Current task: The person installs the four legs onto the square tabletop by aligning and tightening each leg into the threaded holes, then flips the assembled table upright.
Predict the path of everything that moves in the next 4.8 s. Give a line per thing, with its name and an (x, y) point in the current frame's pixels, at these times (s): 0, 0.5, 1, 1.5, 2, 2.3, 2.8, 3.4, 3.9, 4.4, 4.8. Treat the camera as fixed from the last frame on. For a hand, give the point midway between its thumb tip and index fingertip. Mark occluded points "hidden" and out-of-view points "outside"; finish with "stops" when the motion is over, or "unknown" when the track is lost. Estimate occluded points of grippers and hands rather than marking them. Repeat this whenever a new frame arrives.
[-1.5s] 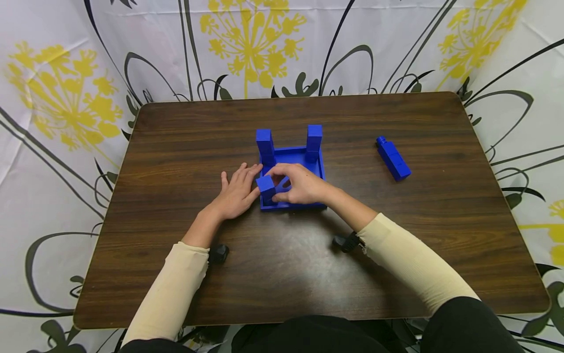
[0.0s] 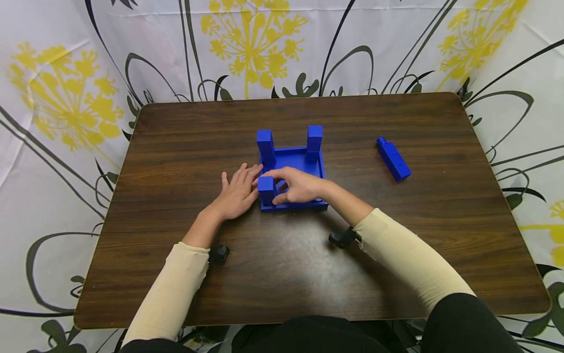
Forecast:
blue square table leg: (394, 160) (394, 160) (394, 160) (394, 160) (394, 160) (394, 160) (394, 160) (393, 157) (393, 155) (397, 146) (388, 135)
right hand: (255, 192) (255, 193) (255, 193) (254, 192) (261, 189) (287, 177) (369, 142) (377, 158) (381, 160) (386, 150) (377, 135)

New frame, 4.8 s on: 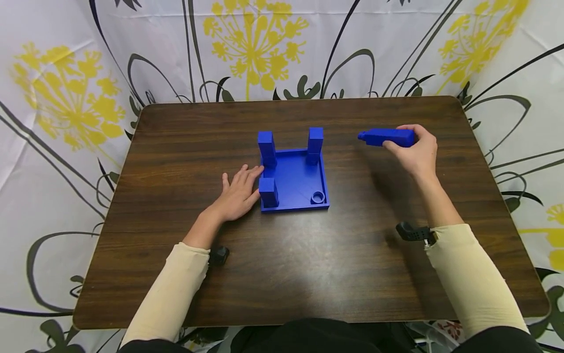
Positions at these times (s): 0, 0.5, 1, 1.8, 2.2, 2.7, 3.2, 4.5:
blue square table leg: (389, 137) (353, 147) (322, 177) (322, 185) stops
right hand: (377, 137) (339, 143) (307, 172) (306, 183) (305, 185) stops

